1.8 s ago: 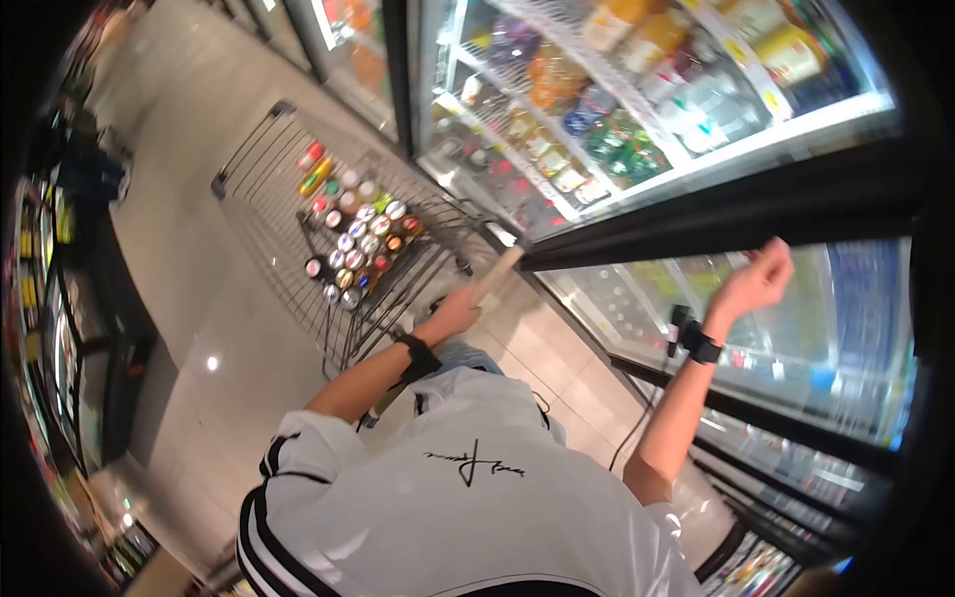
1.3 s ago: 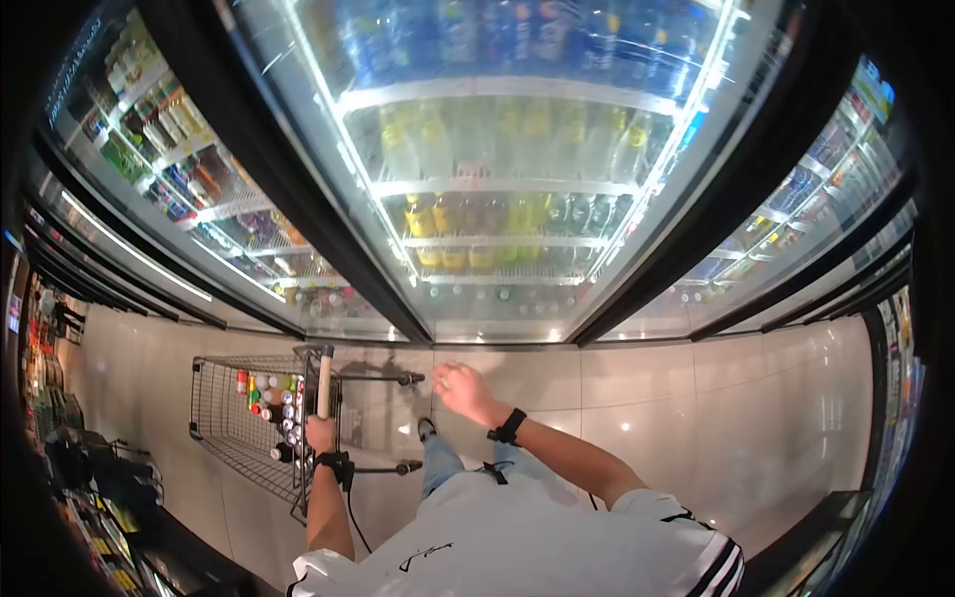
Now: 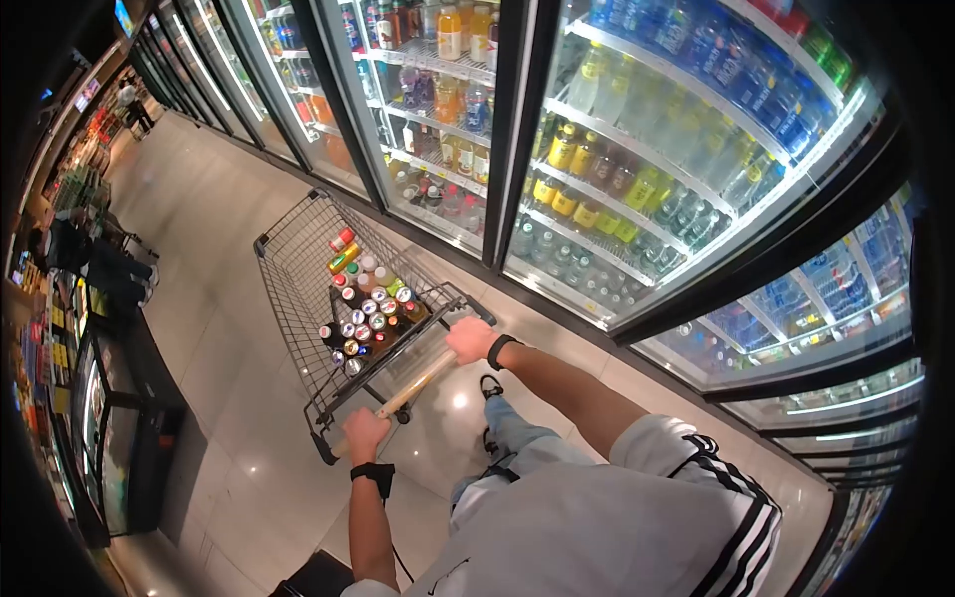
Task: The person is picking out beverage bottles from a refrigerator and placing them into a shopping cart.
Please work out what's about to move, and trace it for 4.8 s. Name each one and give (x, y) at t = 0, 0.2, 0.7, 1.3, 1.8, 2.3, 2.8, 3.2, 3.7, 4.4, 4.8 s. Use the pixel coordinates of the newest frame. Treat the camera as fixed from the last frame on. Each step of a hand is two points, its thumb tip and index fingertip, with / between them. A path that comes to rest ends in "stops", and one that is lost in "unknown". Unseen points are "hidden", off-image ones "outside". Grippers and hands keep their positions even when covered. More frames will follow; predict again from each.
metal shopping cart: (363, 310) (357, 306) (346, 279) (303, 253) (258, 246) (240, 230) (225, 213) (211, 228) (211, 234) (232, 226) (224, 219)
left hand: (384, 415)/(373, 417) (385, 413)/(373, 412) (369, 400)/(362, 400) (338, 345)/(334, 348) (281, 322)/(280, 324) (240, 311)/(240, 313) (215, 297)/(215, 299) (188, 313)/(188, 312) (176, 320)/(177, 317) (175, 289)/(179, 286) (172, 262)/(175, 261)
right hand: (464, 352)/(464, 344) (463, 345)/(463, 337) (452, 308)/(453, 303) (410, 252)/(409, 246) (357, 243)/(357, 239) (312, 246)/(312, 241) (275, 242)/(276, 238) (237, 284)/(239, 281) (218, 324)/(218, 321) (201, 328)/(201, 326) (184, 319)/(184, 317)

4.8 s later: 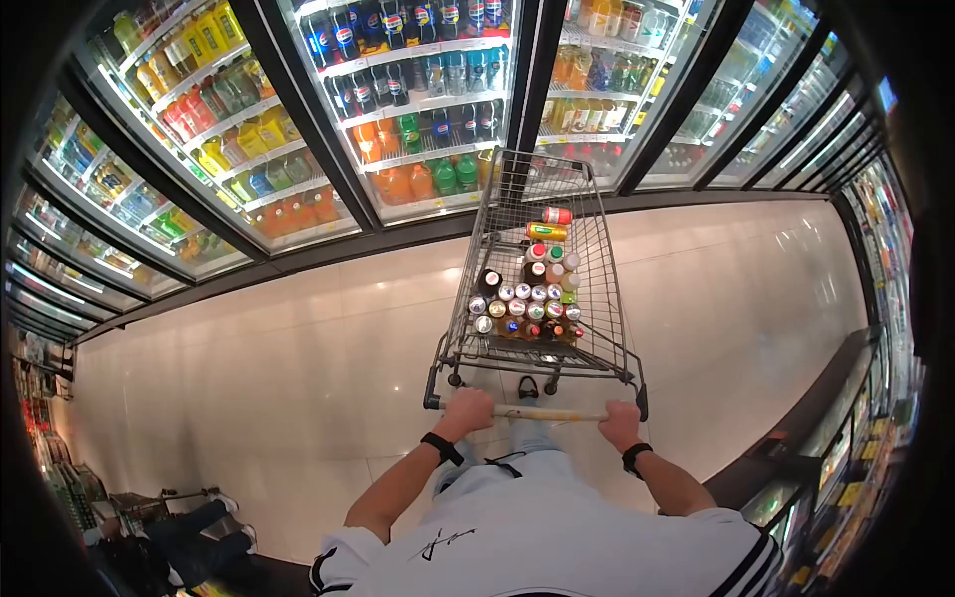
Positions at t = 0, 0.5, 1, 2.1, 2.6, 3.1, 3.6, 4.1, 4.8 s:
metal shopping cart: (531, 281) (555, 280) (611, 262) (721, 203) (758, 200) (782, 202) (799, 203) (807, 210) (809, 227)
left hand: (486, 416)/(480, 411) (456, 384)/(452, 376) (487, 324)/(487, 314) (640, 193)/(639, 190) (697, 187)/(695, 183) (733, 184)/(731, 180) (759, 187)/(758, 183) (772, 189)/(771, 187) (774, 190)/(772, 188)
right hand: (606, 415)/(610, 412) (568, 438)/(572, 437) (572, 408)/(580, 410) (687, 278)/(692, 280) (738, 259)/(741, 260) (767, 246)/(769, 247) (788, 243)/(790, 244) (798, 242)/(801, 242) (802, 244)/(802, 244)

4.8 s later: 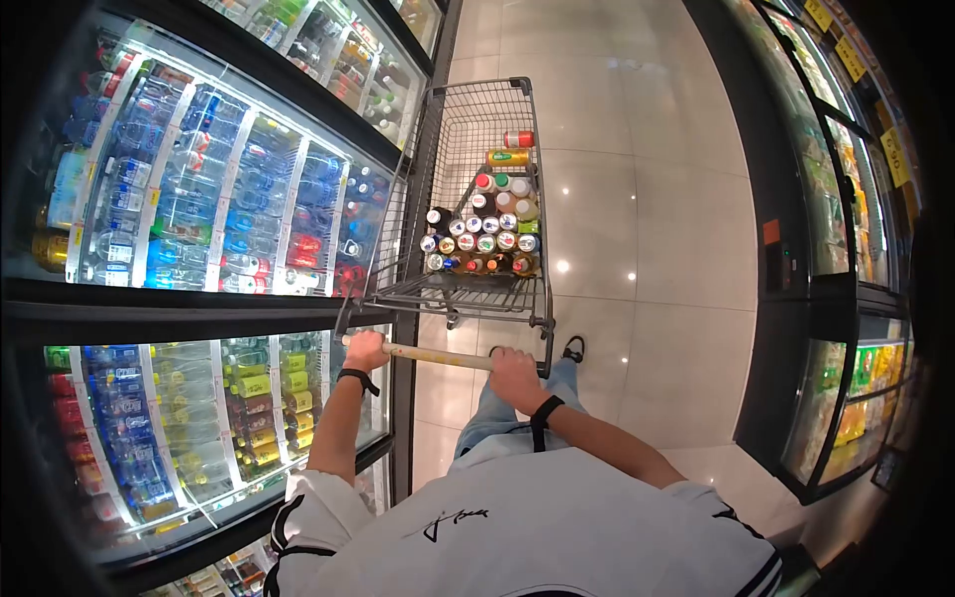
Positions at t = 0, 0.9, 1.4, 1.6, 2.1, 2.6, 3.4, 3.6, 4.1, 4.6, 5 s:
metal shopping cart: (477, 209) (465, 200) (463, 205) (459, 204) (469, 210) (474, 207) (440, 170) (433, 157) (444, 104) (467, 54) (469, 37)
left hand: (382, 345)/(379, 340) (369, 332)/(368, 330) (368, 329)/(365, 326) (369, 332)/(366, 331) (379, 336)/(376, 336) (387, 337)/(384, 336) (376, 295)/(376, 289) (377, 274)/(378, 269) (386, 215)/(385, 213) (407, 166)/(403, 167) (411, 136)/(409, 140)
right hand: (501, 364)/(502, 358) (482, 364)/(487, 359) (479, 365)/(485, 361) (481, 364)/(487, 359) (497, 363)/(502, 358) (509, 358)/(514, 354) (489, 309)/(498, 302) (486, 281)/(497, 276) (495, 202)/(503, 200) (515, 131)/(521, 132) (519, 101)/(524, 102)

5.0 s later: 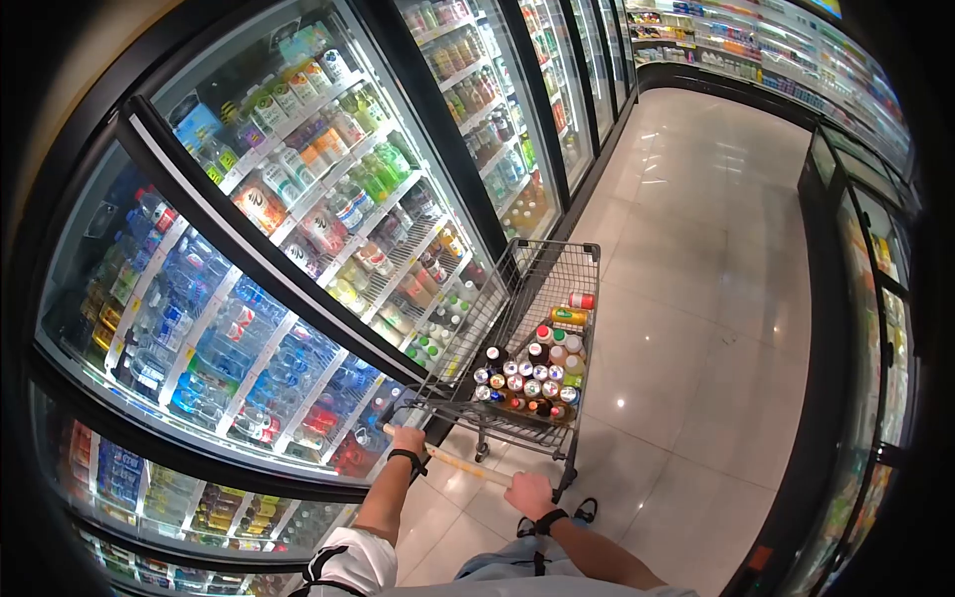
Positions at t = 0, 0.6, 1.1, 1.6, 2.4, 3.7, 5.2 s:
metal shopping cart: (527, 354) (519, 338) (514, 328) (535, 301) (578, 264) (569, 249) (566, 223)
black-framed glass refrigerator door: (557, 87) (557, 87) (557, 87) (557, 87) (557, 87) (557, 87) (545, 53)
left hand: (418, 439)/(416, 438) (425, 420)/(426, 415) (442, 404)/(443, 398) (458, 371)/(459, 368) (484, 323)/(483, 319) (531, 273)/(512, 277) (628, 187)/(622, 196)
right hand: (511, 488)/(519, 486) (516, 462)/(527, 462) (526, 440)/(535, 438) (546, 407)/(554, 406) (581, 343)/(585, 345) (664, 223)/(658, 220) (541, 71)/(546, 72)

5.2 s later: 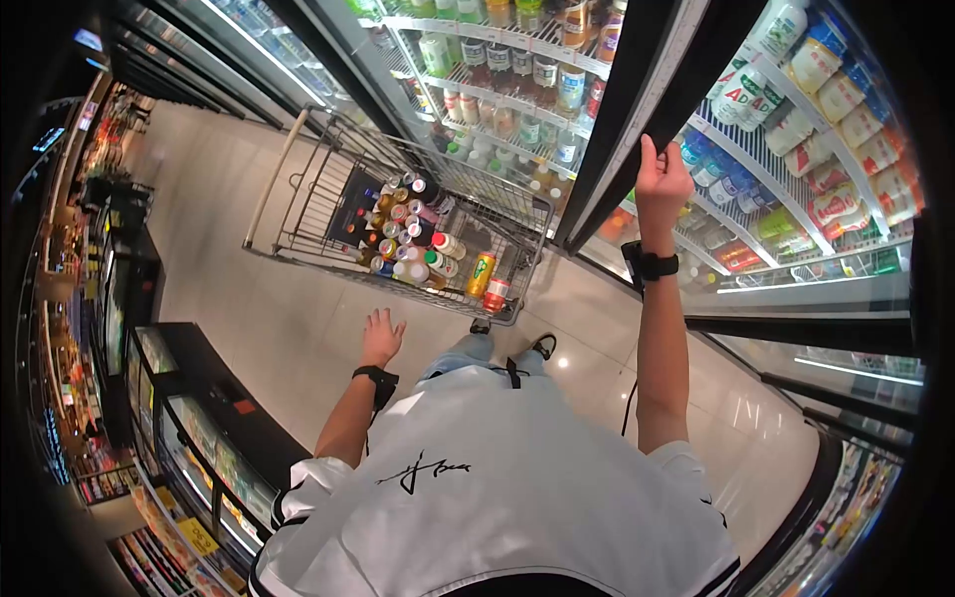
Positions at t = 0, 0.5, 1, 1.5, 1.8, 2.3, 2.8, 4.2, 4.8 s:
black-framed glass refrigerator door: (768, 172) (746, 203) (729, 321) (694, 303) (694, 227) (731, 188) (751, 181) stops
white drink bottle with red cap: (449, 245) (449, 245) (460, 257) (456, 264) (459, 255) (459, 229) (495, 235) (493, 207) (496, 209)
left hand: (403, 321)/(387, 306) (403, 274)/(393, 265) (445, 238)/(436, 225) (448, 243)/(446, 229) (452, 233)/(447, 218) (374, 168)/(375, 153) (403, 114)/(423, 120) (375, 124)/(439, 132) (374, 120)/(445, 131)
right hand: (647, 135)/(659, 158) (643, 152)/(653, 164) (636, 342)/(643, 334) (626, 306)/(641, 302) (631, 212)/(645, 212) (626, 156)/(653, 155) (420, 251)/(442, 205) (377, 261)/(437, 180) (369, 274)/(436, 190)

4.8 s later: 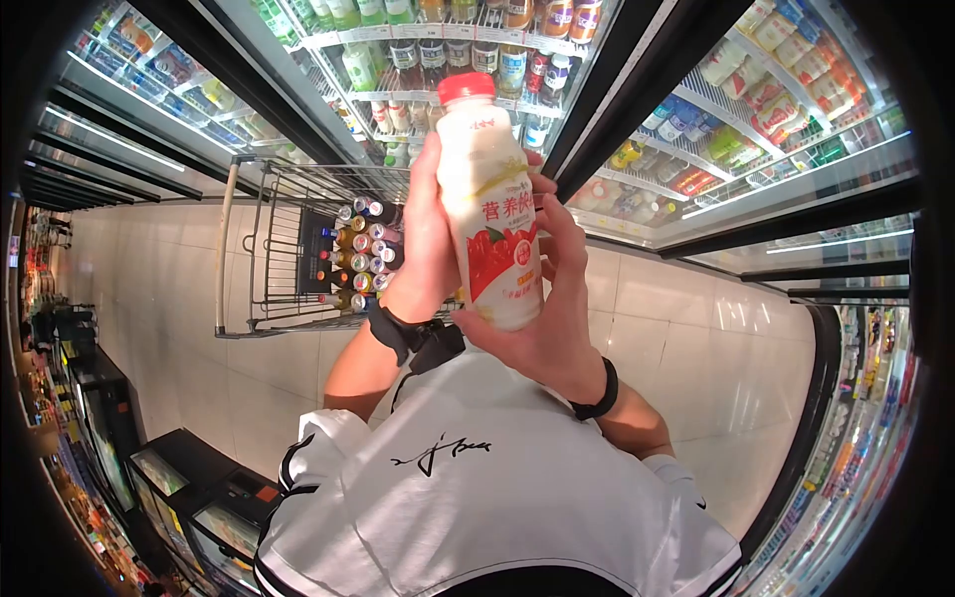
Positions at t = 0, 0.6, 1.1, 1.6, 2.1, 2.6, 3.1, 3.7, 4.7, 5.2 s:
white drink bottle with red cap: (491, 206) (496, 213) (498, 215) (495, 214) (490, 217) (484, 222) (457, 225) (439, 224) (387, 286) (389, 280)
left hand: (429, 129)/(518, 131) (429, 139)/(506, 141) (430, 142)/(508, 144) (435, 144)/(511, 146) (435, 147)/(507, 152) (424, 145)/(498, 132) (441, 177)/(452, 136) (426, 132)/(459, 142) (348, 228)/(395, 213) (304, 218)/(384, 202)
right hand: (466, 313)/(550, 196) (470, 313)/(561, 201) (474, 316)/(568, 208) (477, 303)/(560, 213) (471, 304)/(550, 216) (556, 268)/(487, 219) (484, 281)/(445, 244) (459, 275)/(422, 240) (652, 59)/(679, 62) (467, 287)/(445, 243)

